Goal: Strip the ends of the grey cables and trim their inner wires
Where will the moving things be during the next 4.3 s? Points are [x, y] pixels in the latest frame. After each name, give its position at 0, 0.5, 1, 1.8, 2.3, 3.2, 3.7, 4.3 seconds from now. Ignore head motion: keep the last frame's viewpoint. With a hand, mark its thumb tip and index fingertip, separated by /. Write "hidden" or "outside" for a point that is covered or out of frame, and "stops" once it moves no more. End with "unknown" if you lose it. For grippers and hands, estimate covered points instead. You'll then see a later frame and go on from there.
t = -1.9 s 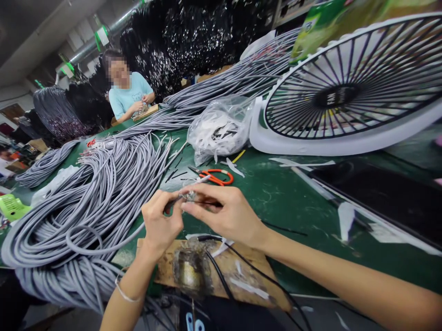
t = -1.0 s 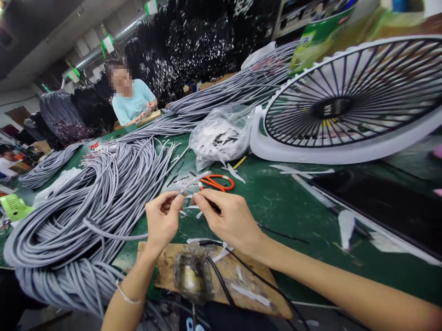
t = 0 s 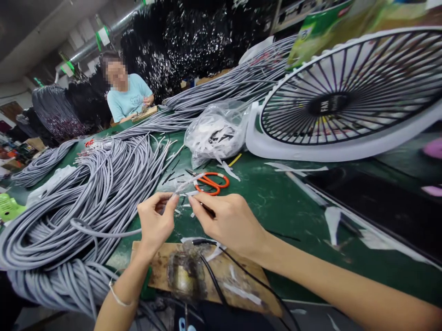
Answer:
grey cable: [110, 235] [110, 237] [111, 232] [115, 230] [118, 232] [122, 229] [125, 227] [116, 228]
left hand: [178, 196]/[178, 201] [178, 201]/[178, 203] [186, 208]/[188, 211] [184, 201]/[182, 206] [194, 188]/[187, 199] [190, 187]/[178, 179] [190, 186]/[188, 185] [186, 199]/[189, 201]
right hand: [192, 200]/[195, 213] [194, 200]/[198, 216] [202, 179]/[211, 195] [178, 203]/[184, 197] [188, 192]/[192, 195] [216, 162]/[220, 173] [199, 186]/[195, 191] [225, 154]/[220, 158]

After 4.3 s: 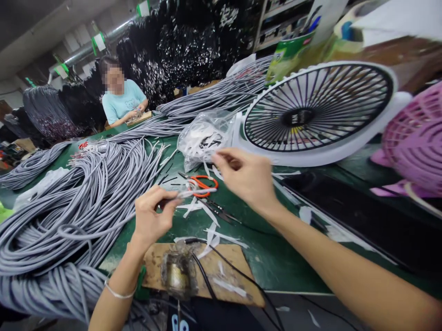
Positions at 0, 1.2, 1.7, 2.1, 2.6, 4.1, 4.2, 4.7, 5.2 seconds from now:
grey cable: [114, 227] [111, 235] [109, 237] [112, 237] [107, 235] [112, 233] [112, 233] stops
left hand: [181, 199]/[183, 201] [173, 198]/[178, 200] [178, 199]/[181, 199] [191, 206]/[190, 199] [186, 209]/[175, 216] [177, 192]/[182, 192] [174, 190]/[181, 191] [170, 188]/[180, 190] [175, 205]/[176, 205]
right hand: [216, 158]/[211, 161] [192, 192]/[191, 197] [185, 188]/[191, 197] [195, 179]/[197, 188] unknown

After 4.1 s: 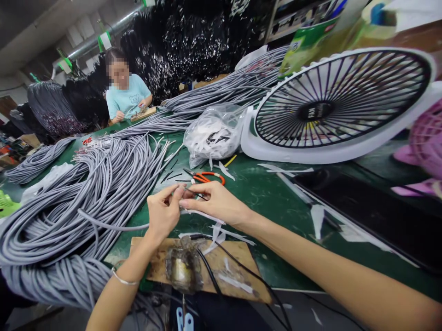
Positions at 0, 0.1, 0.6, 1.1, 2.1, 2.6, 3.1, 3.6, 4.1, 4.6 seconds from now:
grey cable: [116, 228] [116, 228] [117, 226] [118, 225] [118, 223] [119, 225] [121, 224] [117, 216] [116, 222] [118, 221]
left hand: [182, 187]/[187, 187] [179, 185]/[186, 187] [175, 184]/[185, 186] [180, 201]/[181, 201] [195, 205]/[177, 212] [185, 196]/[170, 206] [193, 206]/[172, 220] [186, 195]/[163, 199] [181, 192]/[182, 190] [171, 182]/[171, 189]
right hand: [179, 204]/[186, 207] [180, 199]/[189, 206] [182, 207]/[188, 214] [189, 192]/[189, 193] [195, 190]/[191, 184] [204, 184]/[208, 190] [207, 178]/[209, 184] [196, 196]/[188, 178] [193, 191]/[187, 193] [195, 190]/[184, 180]

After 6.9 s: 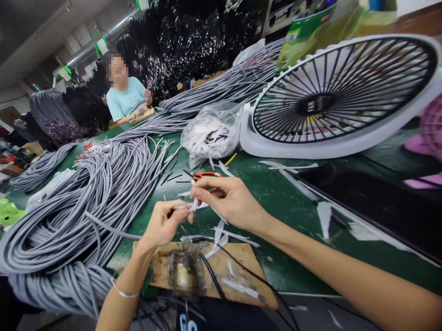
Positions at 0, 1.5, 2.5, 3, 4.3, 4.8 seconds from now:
grey cable: [116, 232] [114, 237] [113, 237] [112, 240] [114, 224] [113, 225]
black metal snips: [229, 210] [229, 210] [229, 210] [229, 210] [229, 210] [217, 196]
left hand: [192, 206]/[190, 226] [173, 194]/[183, 190] [182, 199]/[191, 197] [178, 196]/[188, 198] [185, 209]/[194, 193] [176, 196]/[183, 187]
right hand: [186, 193]/[191, 203] [188, 195]/[194, 214] [186, 194]/[196, 213] [191, 194]/[187, 194] [196, 180]/[200, 188] [210, 206]/[221, 213]

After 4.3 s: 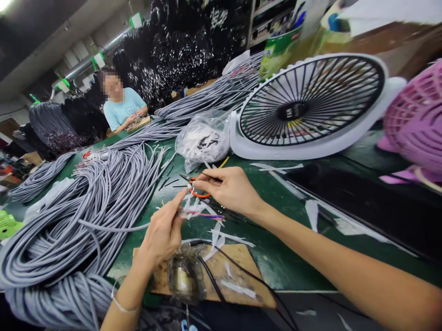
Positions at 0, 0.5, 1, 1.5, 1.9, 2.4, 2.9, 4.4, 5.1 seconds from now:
grey cable: [114, 230] [114, 231] [113, 232] [111, 232] [110, 235] [110, 236] [110, 238] [116, 224] [115, 224]
black metal snips: [222, 212] [212, 199] [204, 190] [218, 200] [180, 195] [179, 201] [179, 200] [196, 183] [200, 202]
left hand: [182, 213]/[190, 197] [173, 200]/[180, 192] [166, 199]/[169, 200] [168, 207]/[171, 219] [164, 212]/[173, 225] [162, 211]/[173, 224] [162, 209]/[174, 220] [175, 219]/[178, 229] [172, 214]/[177, 226]
right hand: [191, 185]/[195, 192] [206, 209]/[217, 216] [210, 193]/[203, 189] [227, 195]/[223, 197] [184, 197]/[175, 198] [178, 202]/[175, 205] [181, 201]/[183, 198] [188, 182]/[190, 185] [181, 201]/[189, 208]

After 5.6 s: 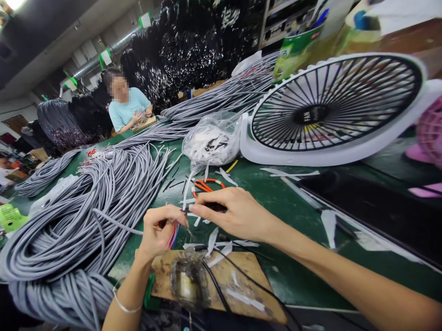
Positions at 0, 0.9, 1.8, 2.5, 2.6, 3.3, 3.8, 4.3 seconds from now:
grey cable: [120, 225] [120, 232] [120, 237] [116, 239] [116, 240] [112, 236] [108, 238] [116, 232]
orange-handled scissors: [205, 187] [205, 187] [205, 187] [205, 187] [205, 187] [204, 196] [200, 194] [199, 202]
black metal snips: [206, 209] [208, 195] [205, 194] [198, 204] [199, 203] [195, 219] stops
left hand: [179, 218]/[186, 232] [170, 198]/[172, 208] [188, 208]/[187, 199] [168, 194]/[166, 205] [168, 194]/[166, 205] [169, 202]/[168, 196] [163, 201]/[166, 200] [175, 208]/[181, 211]
right hand: [187, 205]/[201, 219] [187, 199]/[196, 211] [184, 204]/[192, 212] [181, 206]/[187, 217] [181, 205]/[188, 216] [210, 198]/[209, 196] [189, 197]/[200, 197] [195, 205]/[205, 207]

